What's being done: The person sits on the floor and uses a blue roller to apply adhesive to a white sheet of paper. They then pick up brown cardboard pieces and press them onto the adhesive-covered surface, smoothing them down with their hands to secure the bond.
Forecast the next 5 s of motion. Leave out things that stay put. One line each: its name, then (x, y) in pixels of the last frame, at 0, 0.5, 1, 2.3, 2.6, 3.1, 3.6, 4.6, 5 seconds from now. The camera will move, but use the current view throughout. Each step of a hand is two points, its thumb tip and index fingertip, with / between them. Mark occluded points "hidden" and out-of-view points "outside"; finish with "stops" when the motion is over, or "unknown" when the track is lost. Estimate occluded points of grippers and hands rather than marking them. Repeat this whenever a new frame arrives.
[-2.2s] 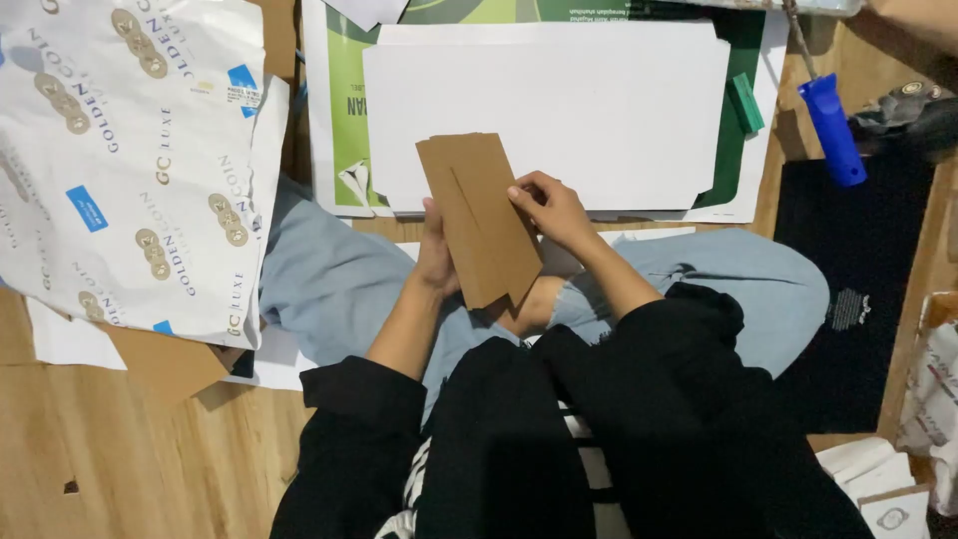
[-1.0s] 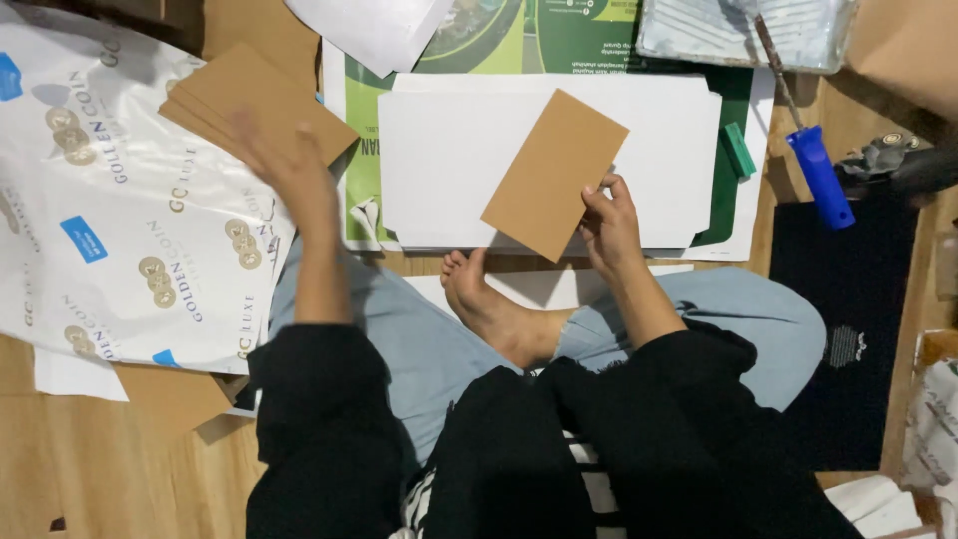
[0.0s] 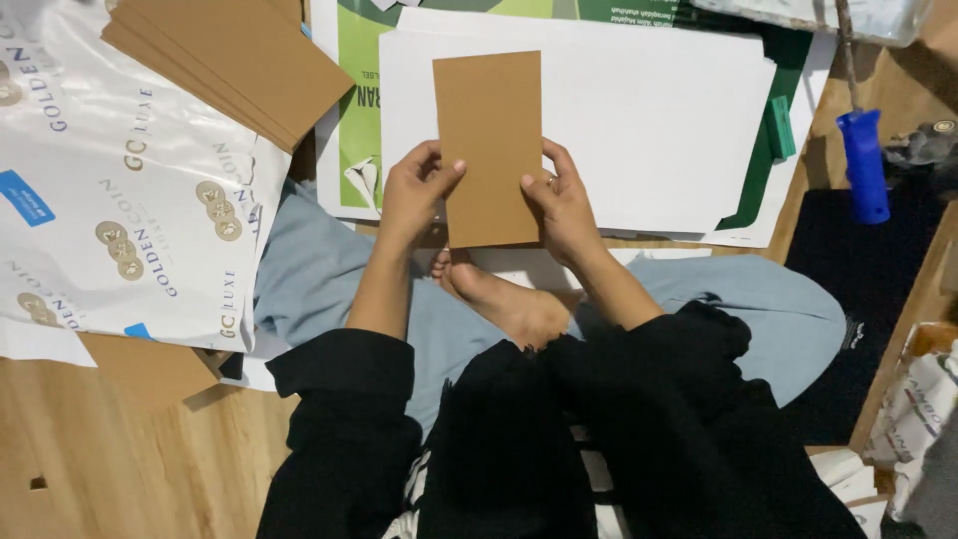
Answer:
single brown cardboard piece: (489, 148) (276, 60) (243, 38) stops
blue-handled paint roller: (858, 123) (858, 123) (858, 123) (872, 116) (906, 62) outside (808, 69) (922, 219) (744, 128)
left hand: (470, 164)/(461, 147) (238, 85)/(213, 73) (260, 81)/(179, 94) (447, 170)/(359, 124) (470, 196)/(374, 124) (473, 200)/(383, 120) (473, 194)/(383, 117) (461, 185)/(379, 113) (462, 190)/(369, 119)
right hand: (522, 180)/(528, 138) (524, 184)/(520, 170) (638, 182)/(625, 169) outside/(885, 158) (946, 86)/outside outside (754, 133)/(764, 127) outside (870, 72)/(869, 83)

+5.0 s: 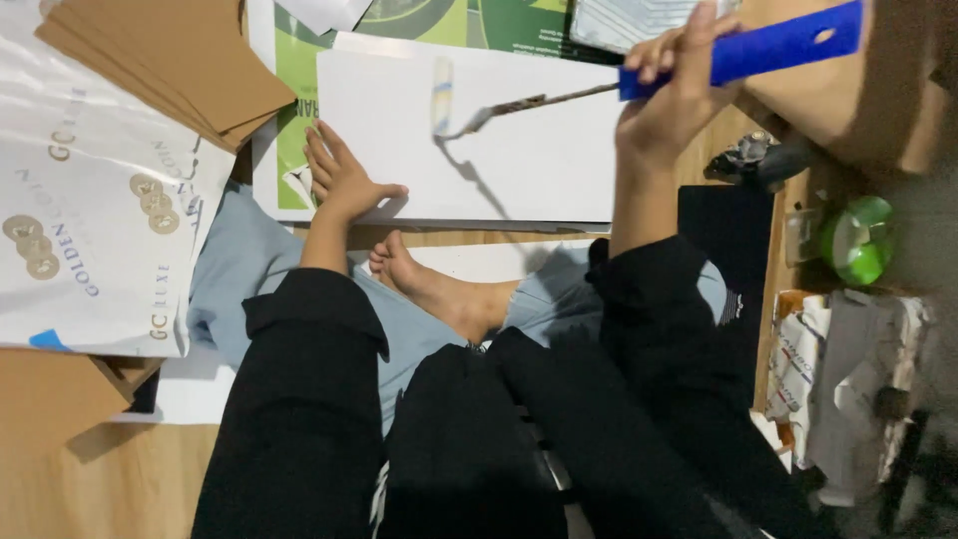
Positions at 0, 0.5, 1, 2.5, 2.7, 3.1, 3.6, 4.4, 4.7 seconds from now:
blue-handled paint roller: (632, 84) outside (785, 82) (820, 150) (757, 126) (826, 119) (873, 171) (739, 226) (787, 242)
left hand: (408, 189)/(319, 123) (402, 202)/(320, 123) (402, 196)/(324, 122) (404, 184)/(321, 117) (404, 187)/(322, 122) (405, 182)/(321, 122) (394, 175)/(318, 123) (383, 194)/(319, 126) (379, 188)/(319, 125)
right hand: (700, 21)/(701, 34) outside (860, 31)/(846, 57) (727, 125)/(778, 130) (760, 97)/(785, 113) (905, 122)/(908, 112) (941, 142)/(932, 167) (773, 190)/(806, 191) (828, 208)/(854, 218)

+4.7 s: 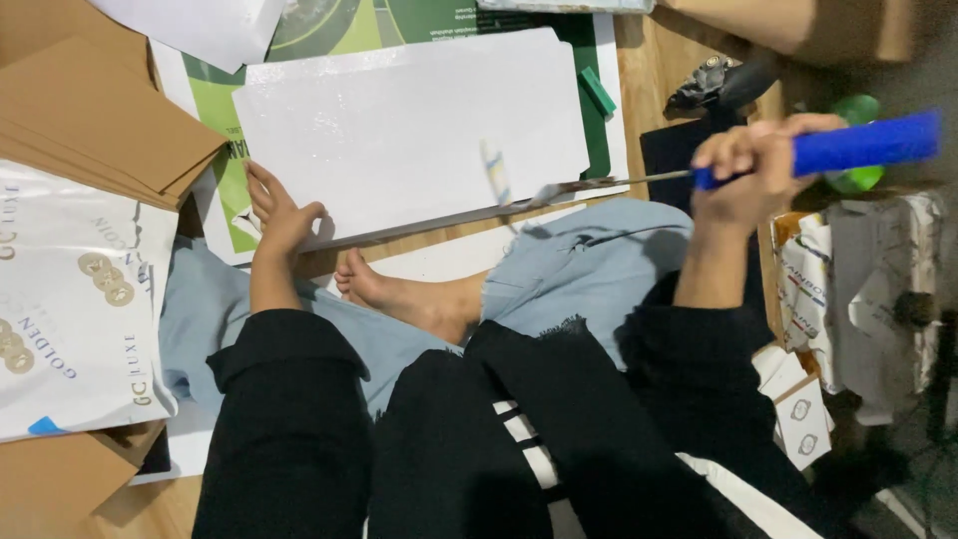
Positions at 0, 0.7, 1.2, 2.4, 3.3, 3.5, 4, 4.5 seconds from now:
blue-handled paint roller: (705, 177) (807, 149) (782, 134) (742, 78) (538, 205) (541, 207) (470, 179) (411, 181)
left hand: (321, 211)/(245, 163) (319, 210)/(242, 164) (321, 208)/(244, 163) (319, 208)/(245, 164) (274, 175)/(251, 172) (247, 176)/(254, 180) (166, 194)/(182, 178) (136, 211)/(152, 186)
right hand: (754, 129)/(781, 133) (866, 103)/(885, 117) (857, 85)/(849, 110) (810, 31)/(816, 51) (569, 148)/(599, 157) (581, 146)/(596, 173) (490, 125)/(514, 135) (425, 121)/(449, 127)

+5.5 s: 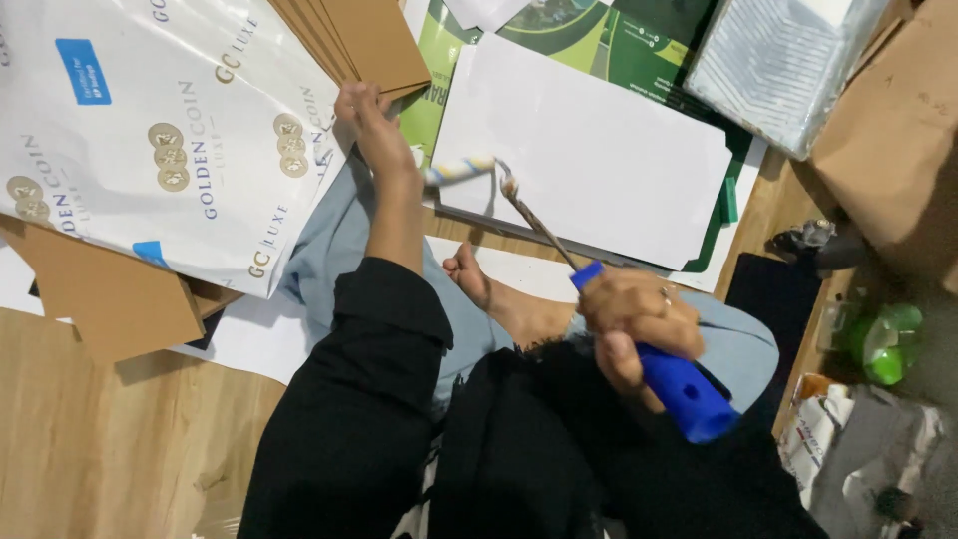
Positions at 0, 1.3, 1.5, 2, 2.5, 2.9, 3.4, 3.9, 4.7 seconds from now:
blue-handled paint roller: (588, 279) (638, 160) (643, 284) (641, 268) (689, 250) (744, 227) (798, 241) (812, 277) (806, 274)
left hand: (356, 90)/(357, 81) (393, 91)/(417, 102) (400, 89)/(421, 101) (408, 97)/(424, 110) (420, 111)/(430, 127) (415, 118)/(423, 128) (573, 233)/(585, 218) (557, 233)/(568, 226) (550, 236)/(565, 216)
right hand: (613, 340)/(619, 338) (666, 173)/(672, 180) (647, 330)/(651, 334) (640, 267)/(633, 285) (684, 268)/(684, 275) (744, 234)/(741, 245) (830, 250)/(808, 276) (822, 278)/(814, 293) (807, 275)/(802, 295)

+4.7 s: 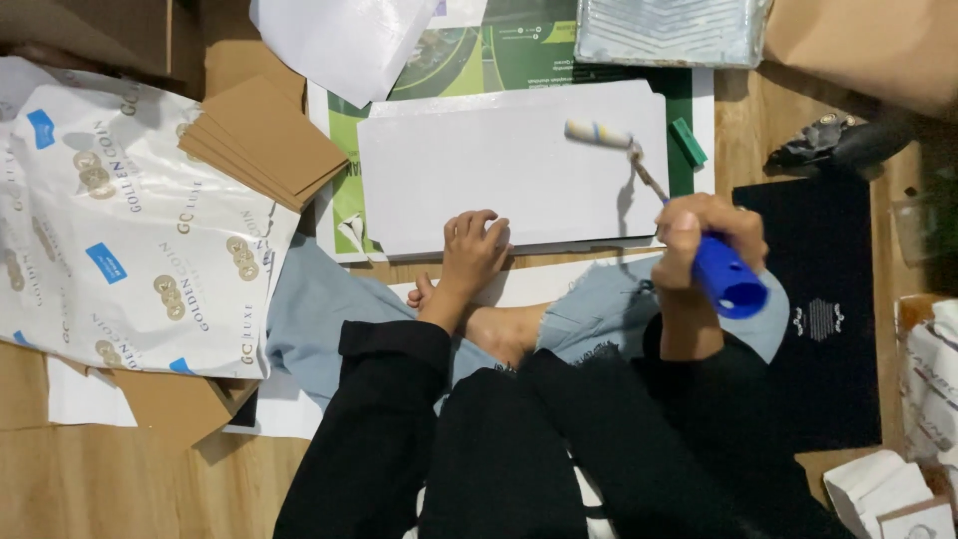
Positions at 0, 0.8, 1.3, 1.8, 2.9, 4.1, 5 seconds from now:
single brown cardboard piece: (274, 133) (274, 133) (274, 133) (274, 133) (274, 133) (259, 114) (676, 156)
blue-handled paint roller: (674, 210) (678, 211) (655, 244) (759, 238) (877, 214) (770, 147) (779, 144)
left hand: (505, 244)/(505, 223) (445, 223)/(425, 198) (352, 218)/(361, 218) (354, 212)/(349, 209) (356, 213)/(363, 209) (260, 176)/(240, 172) (595, 234)/(584, 192)
right hand: (672, 211)/(681, 231) (698, 195)/(702, 216) (696, 214)/(733, 202) (845, 194)/(861, 196) outside (789, 159)/(769, 158) (685, 156)/(723, 127)

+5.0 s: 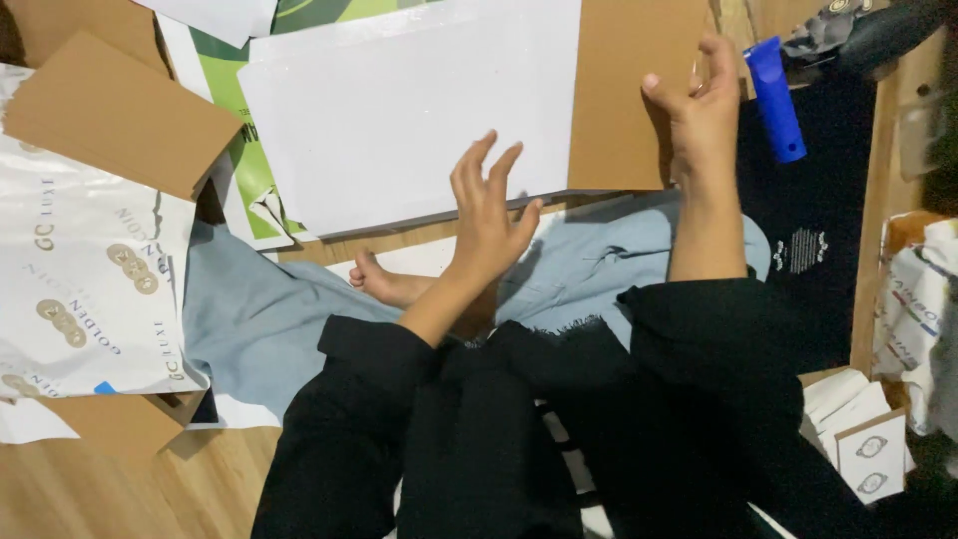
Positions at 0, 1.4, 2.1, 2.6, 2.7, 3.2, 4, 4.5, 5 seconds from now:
single brown cardboard piece: (632, 87) (582, 83) (579, 85) stops
left hand: (537, 197)/(519, 148) (535, 142)/(538, 93) (532, 142)/(535, 93) (535, 140)/(534, 92) (535, 141)/(534, 92) (535, 142)/(534, 92) (536, 140)/(533, 91) (539, 141)/(535, 92) (548, 183)/(542, 162)
right hand: (645, 84)/(693, 39) (604, 78)/(625, 45) (598, 77)/(619, 49) (597, 76)/(620, 49) (598, 76)/(621, 49) (600, 77)/(619, 48) (599, 77)/(618, 48) (592, 78)/(624, 60) (594, 80)/(623, 63)

